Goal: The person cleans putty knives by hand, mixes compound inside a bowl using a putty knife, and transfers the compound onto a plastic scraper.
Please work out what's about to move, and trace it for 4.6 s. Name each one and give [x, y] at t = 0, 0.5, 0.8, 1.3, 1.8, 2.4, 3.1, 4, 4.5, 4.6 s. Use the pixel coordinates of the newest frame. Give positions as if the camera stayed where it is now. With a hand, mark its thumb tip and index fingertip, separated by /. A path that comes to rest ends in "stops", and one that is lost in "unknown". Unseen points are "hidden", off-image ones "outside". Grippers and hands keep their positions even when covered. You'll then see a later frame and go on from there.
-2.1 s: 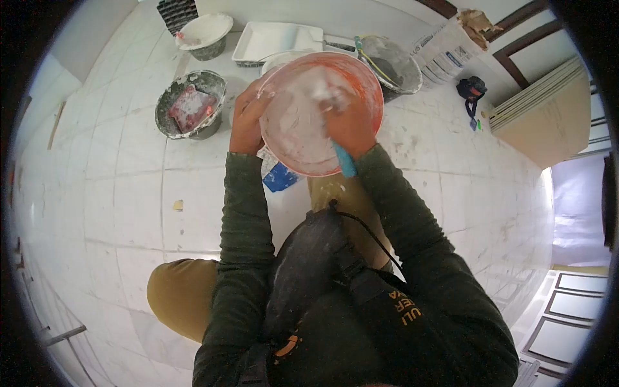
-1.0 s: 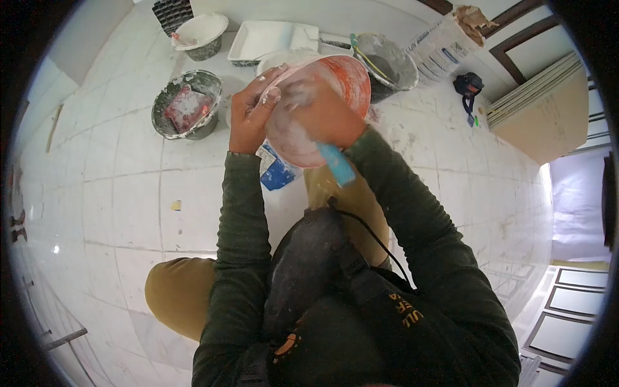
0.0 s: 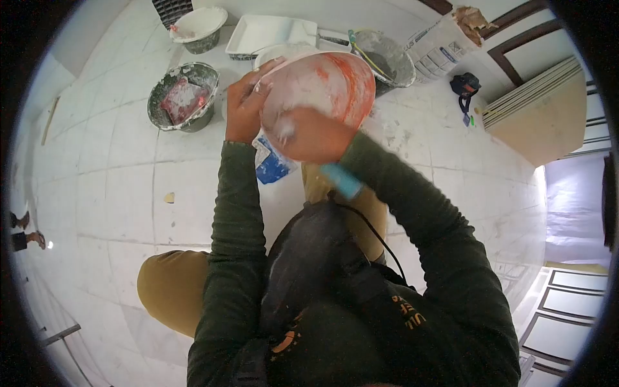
orange plastic mixing bowl: [317, 104] [319, 103] [312, 101] [321, 100] [317, 106] [309, 113] [309, 112] [315, 118] stops
putty knife with light blue handle: [328, 169] [333, 119] [332, 158] [320, 139] [345, 156] [286, 138] [274, 123] [374, 151] [382, 148] [379, 169]
left hand: [270, 79]/[278, 64] [266, 73]/[280, 65] [257, 75]/[267, 69] [268, 71]/[279, 64] [254, 65]/[273, 64] [244, 70]/[266, 69] [245, 65]/[267, 68] [313, 63]/[314, 56] [316, 68]/[319, 60] [313, 69]/[317, 62]
right hand: [283, 140]/[279, 128] [305, 79]/[304, 78] [300, 114]/[287, 99] [304, 90]/[301, 87] [300, 112]/[293, 102] [305, 144]/[288, 139] [287, 134]/[273, 127] [322, 113]/[309, 91] [331, 110]/[319, 96] [333, 136]/[323, 125]

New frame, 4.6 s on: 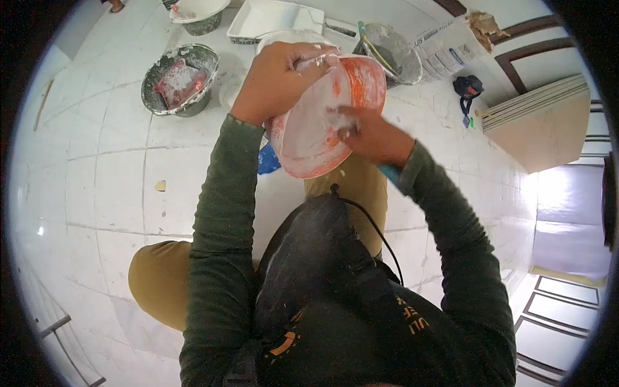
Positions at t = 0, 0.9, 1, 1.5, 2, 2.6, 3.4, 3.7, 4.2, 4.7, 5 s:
orange plastic mixing bowl: [327, 116] [333, 119] [331, 117] [333, 116] [334, 114] [333, 114] [326, 117] [283, 113] [298, 191] [342, 176] [342, 176]
putty knife with light blue handle: [386, 170] [396, 156] [391, 182] [387, 186] [378, 200] [376, 203] [399, 196] [378, 132] [385, 106] [404, 122] [405, 129]
left hand: [330, 61]/[333, 53] [327, 62]/[332, 56] [323, 56]/[325, 49] [321, 56]/[327, 54] [331, 59]/[333, 51] [331, 57]/[329, 51] [323, 52]/[322, 48] [253, 58]/[262, 54] [260, 162]/[267, 159] [255, 147]/[237, 132] [252, 152]/[237, 136]
right hand: [341, 133]/[331, 120] [348, 125]/[336, 108] [345, 145]/[332, 128] [344, 151]/[335, 129] [333, 166]/[322, 155] [331, 173]/[316, 152] [348, 167]/[328, 153] [356, 115]/[337, 118] [373, 84]/[365, 103] [398, 100]/[386, 118] [397, 112]/[390, 124]

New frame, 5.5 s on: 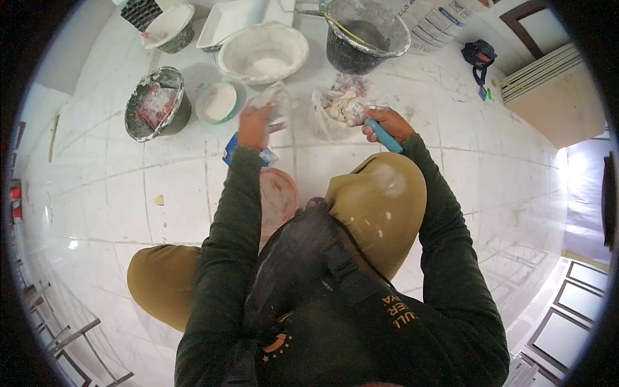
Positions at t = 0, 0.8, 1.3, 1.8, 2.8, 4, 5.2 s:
orange plastic mixing bowl: [274, 201] [274, 201] [274, 201] [274, 201] [274, 201] [274, 201] [179, 146]
putty knife with light blue handle: [371, 124] [367, 131] [360, 134] [364, 137] [371, 131] [302, 60] [238, 71]
small putty-covered scraper blade: [274, 101] [321, 103] [341, 115] [329, 101] [328, 108] [237, 141] hidden
left hand: [271, 105]/[268, 98] [324, 117]/[322, 114] [343, 131]/[343, 126] [339, 119]/[338, 117] [325, 122]/[334, 116] [239, 146]/[238, 146] [175, 144]/[179, 134]
right hand: [366, 109]/[359, 118] [368, 121]/[359, 124] [360, 126]/[357, 127] [366, 130]/[365, 132] [375, 138]/[374, 137] [303, 68]/[294, 64] [215, 54]/[213, 49]

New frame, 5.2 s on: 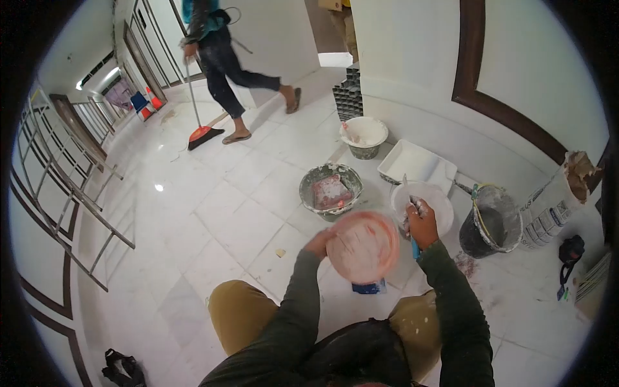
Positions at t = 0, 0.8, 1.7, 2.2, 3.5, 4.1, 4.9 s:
orange plastic mixing bowl: [363, 248] [359, 192] [367, 172] [353, 186] [418, 245] [415, 253] [412, 251]
putty knife with light blue handle: [414, 224] [417, 221] [407, 230] [439, 218] [403, 282] [431, 277] [451, 286]
left hand: [338, 234]/[342, 229] [310, 181]/[326, 168] [332, 195]/[343, 177] [326, 188]/[339, 176] [386, 242]/[404, 207] [392, 240]/[410, 208] [393, 239]/[411, 209]
right hand: [408, 205]/[406, 198] [408, 199]/[412, 188] [409, 200]/[414, 184] [434, 204]/[440, 184] [402, 246]/[407, 231] [426, 241]/[432, 224] [441, 248]/[440, 228]

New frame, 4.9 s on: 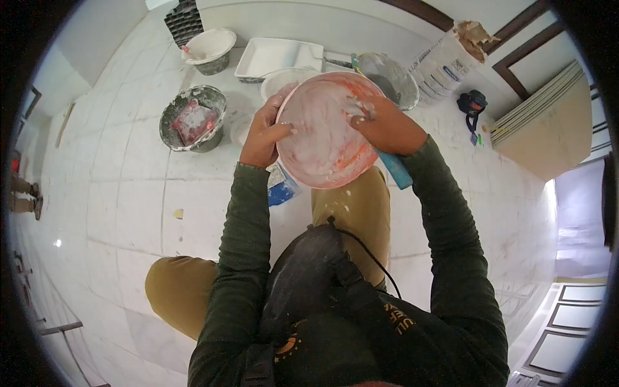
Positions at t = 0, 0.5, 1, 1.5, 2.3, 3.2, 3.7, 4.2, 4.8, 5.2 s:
putty knife with light blue handle: [383, 155] [340, 178] [356, 177] [356, 163] [365, 198] [352, 163] [328, 170] [335, 167] [346, 146] [365, 166]
left hand: [291, 129]/[297, 88] [285, 134]/[294, 91] [287, 134]/[297, 88] [283, 119]/[292, 91] [295, 118]/[296, 87] [281, 122]/[290, 91] [282, 131]/[294, 92] [283, 132]/[297, 91] [280, 133]/[295, 92] [284, 129]/[296, 91]
right hand: [352, 117]/[342, 97] [310, 137]/[306, 131] [316, 134]/[306, 123] [323, 127]/[317, 116] [335, 165]/[328, 153] [336, 120]/[336, 107] [312, 125]/[312, 114] [319, 130]/[314, 122] [327, 139]/[317, 116] [339, 128]/[336, 111]

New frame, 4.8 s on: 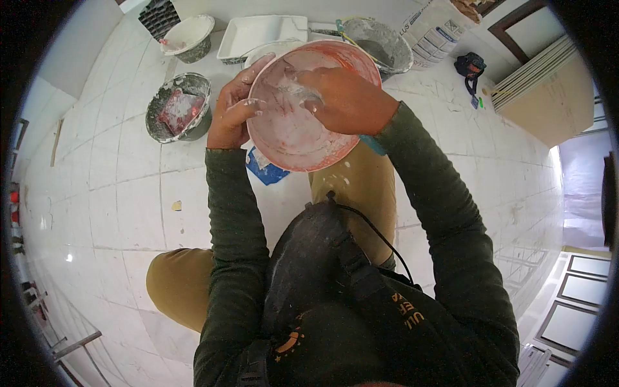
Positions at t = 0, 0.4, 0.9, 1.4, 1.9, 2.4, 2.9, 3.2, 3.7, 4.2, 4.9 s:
putty knife with light blue handle: [334, 111] [358, 131] [329, 164] [365, 141] [323, 151] [368, 155] [353, 155] [353, 181] [360, 191] [349, 190] [373, 196]
left hand: [256, 104]/[271, 60] [259, 100]/[271, 59] [251, 90]/[269, 62] [256, 85]/[259, 69] [271, 86]/[271, 70] [262, 59]/[268, 52] [271, 65]/[270, 54] [286, 61]/[287, 55] [285, 52]/[282, 53] [281, 56]/[284, 54] [273, 61]/[274, 58]
right hand: [312, 105]/[298, 82] [324, 93]/[319, 75] [289, 128]/[281, 118] [314, 113]/[301, 90] [342, 174]/[319, 155] [343, 139]/[325, 118] [330, 144]/[312, 115] [304, 151]/[282, 129] [308, 162]/[292, 137] [301, 153]/[285, 126] [324, 172]/[306, 152]

